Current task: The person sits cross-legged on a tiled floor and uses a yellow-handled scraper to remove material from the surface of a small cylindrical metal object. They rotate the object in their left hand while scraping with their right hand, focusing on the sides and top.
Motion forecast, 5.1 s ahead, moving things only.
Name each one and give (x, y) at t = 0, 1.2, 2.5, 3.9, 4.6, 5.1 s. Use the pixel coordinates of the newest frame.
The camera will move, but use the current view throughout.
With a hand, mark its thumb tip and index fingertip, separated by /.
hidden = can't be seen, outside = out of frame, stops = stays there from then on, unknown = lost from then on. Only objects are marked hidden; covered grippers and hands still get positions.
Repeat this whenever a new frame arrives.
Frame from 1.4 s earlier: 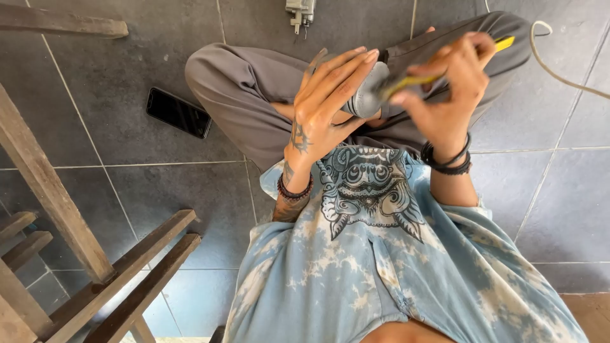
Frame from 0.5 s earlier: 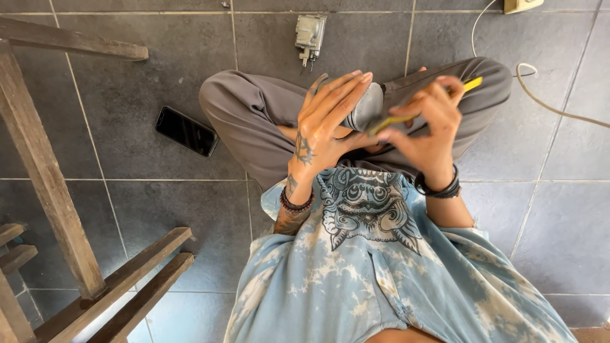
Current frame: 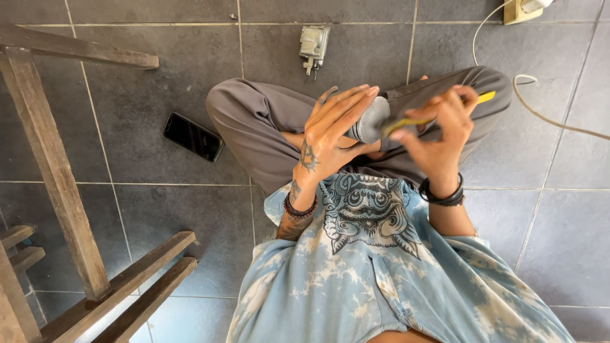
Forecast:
gray metal piston: (364, 118) (362, 115) (365, 117) (358, 118) (359, 139) (363, 141)
yellow-handled wire brush: (435, 114) (427, 118) (431, 114) (427, 108) (425, 116) (424, 133)
left hand: (385, 131)/(377, 94) (382, 130)/(376, 92) (384, 130)/(377, 93) (379, 135)/(365, 93) (346, 169)/(367, 89) (365, 171)/(375, 94)
right hand: (387, 138)/(408, 117) (379, 145)/(400, 122) (386, 140)/(405, 117) (395, 126)/(408, 107) (388, 145)/(403, 122) (396, 158)/(408, 134)

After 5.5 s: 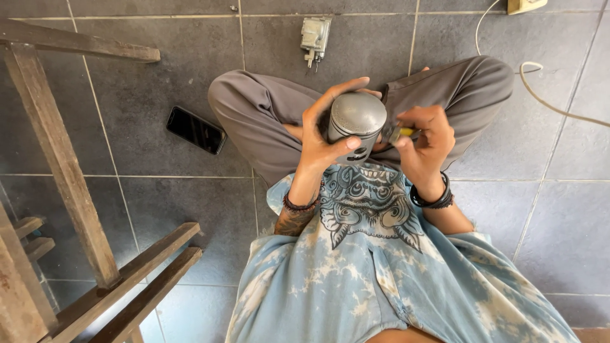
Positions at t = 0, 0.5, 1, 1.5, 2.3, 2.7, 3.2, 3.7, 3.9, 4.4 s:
gray metal piston: (356, 124) (339, 119) (336, 123) (337, 121) (353, 122) (356, 120) (348, 117) (336, 117) (329, 113) (330, 103)
yellow-handled wire brush: (408, 132) (382, 155) (391, 135) (392, 129) (420, 129) (414, 136) (429, 110) (413, 111) stops
left hand: (361, 146)/(367, 79) (336, 118)/(348, 78) (332, 117)/(346, 87) (337, 122)/(343, 85) (378, 137)/(368, 95) (381, 137)/(369, 93) (378, 149)/(350, 80) (326, 117)/(342, 78) (320, 112)/(335, 82) (342, 123)/(326, 70)
right hand: (399, 145)/(402, 118) (379, 140)/(386, 127) (380, 134)/(384, 107) (380, 163)/(380, 131) (385, 138)/(403, 129) (369, 150)/(388, 138) (407, 122)/(423, 107) (382, 151)/(393, 120) (372, 150)/(389, 118) (363, 162)/(381, 131)

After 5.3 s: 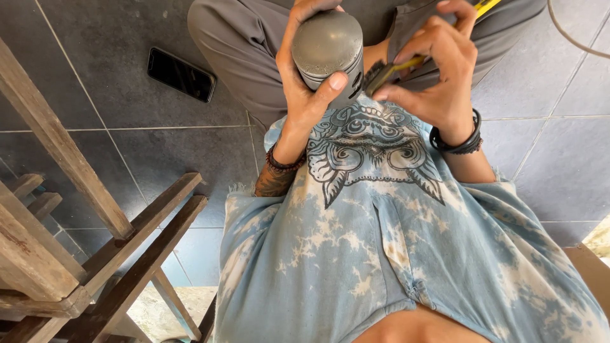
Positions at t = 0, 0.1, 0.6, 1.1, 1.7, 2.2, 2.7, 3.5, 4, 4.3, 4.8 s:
yellow-handled wire brush: (430, 50) (431, 54) (428, 53) (421, 62) (421, 58) (417, 61) (425, 54) (428, 39) (411, 56) (405, 63) (425, 38)
right hand: (374, 106)/(398, 60) (370, 112)/(396, 73) (374, 112)/(396, 70) (365, 124)/(386, 86) (363, 120)/(388, 78) (360, 123)/(385, 81) (366, 112)/(391, 72) (372, 93)/(395, 53) (364, 109)/(385, 71) (360, 120)/(378, 80) (376, 90)/(398, 49)

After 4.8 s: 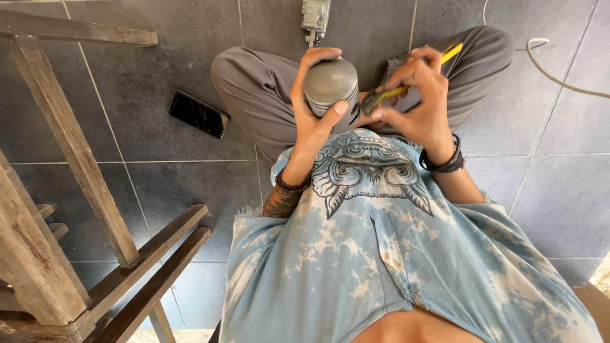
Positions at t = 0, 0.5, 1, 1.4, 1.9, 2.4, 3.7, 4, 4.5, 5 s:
gray metal piston: (332, 92) (335, 92) (337, 93) (335, 92) (339, 94) (340, 92) (349, 89) stops
yellow-handled wire brush: (411, 82) (403, 94) (404, 96) (399, 97) (410, 92) (410, 89) (399, 103) stops
left hand: (343, 102)/(338, 58) (346, 103)/(343, 59) (348, 104)/(345, 60) (348, 102)/(343, 60) (351, 105)/(346, 61) (355, 104)/(347, 61) (361, 102)/(356, 60) stops
right hand: (373, 122)/(390, 91) (371, 135)/(385, 103) (368, 136)/(386, 107) (362, 144)/(378, 110) (369, 138)/(388, 101) (375, 127)/(391, 94) (383, 121)/(383, 99) stops

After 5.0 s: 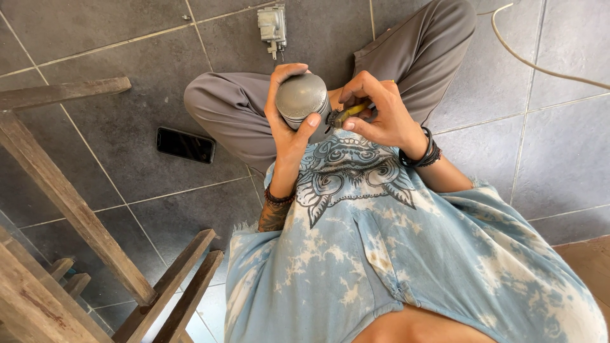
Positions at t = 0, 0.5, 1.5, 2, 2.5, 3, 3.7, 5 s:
yellow-handled wire brush: (362, 107) (362, 106) (364, 112) (357, 117) (358, 119) (366, 120) (368, 112) (367, 115)
right hand: (345, 126)/(344, 101) (345, 126)/(344, 100) (340, 137)/(347, 112) (339, 122)/(346, 110) (340, 124)/(344, 106) (350, 120)/(352, 101) (346, 117)/(361, 94) (345, 119)/(362, 91)

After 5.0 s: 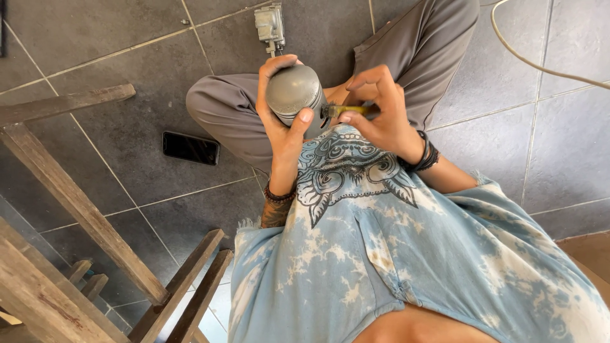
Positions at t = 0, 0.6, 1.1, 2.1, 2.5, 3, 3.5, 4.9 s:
gray metal piston: (295, 98) (305, 97) (306, 99) (308, 96) (303, 96) (302, 94) (301, 94) (294, 99)
left hand: (307, 111)/(294, 63) (314, 115)/(301, 55) (317, 116)/(302, 55) (321, 114)/(301, 53) (316, 114)/(295, 54) (315, 114)/(294, 53) (316, 115)/(291, 52) (303, 121)/(283, 53)
right hand: (339, 116)/(355, 87) (341, 128)/(356, 122) (342, 124)/(356, 110) (341, 126)/(360, 110) (337, 125)/(356, 111) (338, 122)/(356, 111) (337, 126)/(354, 114) (338, 122)/(341, 111)

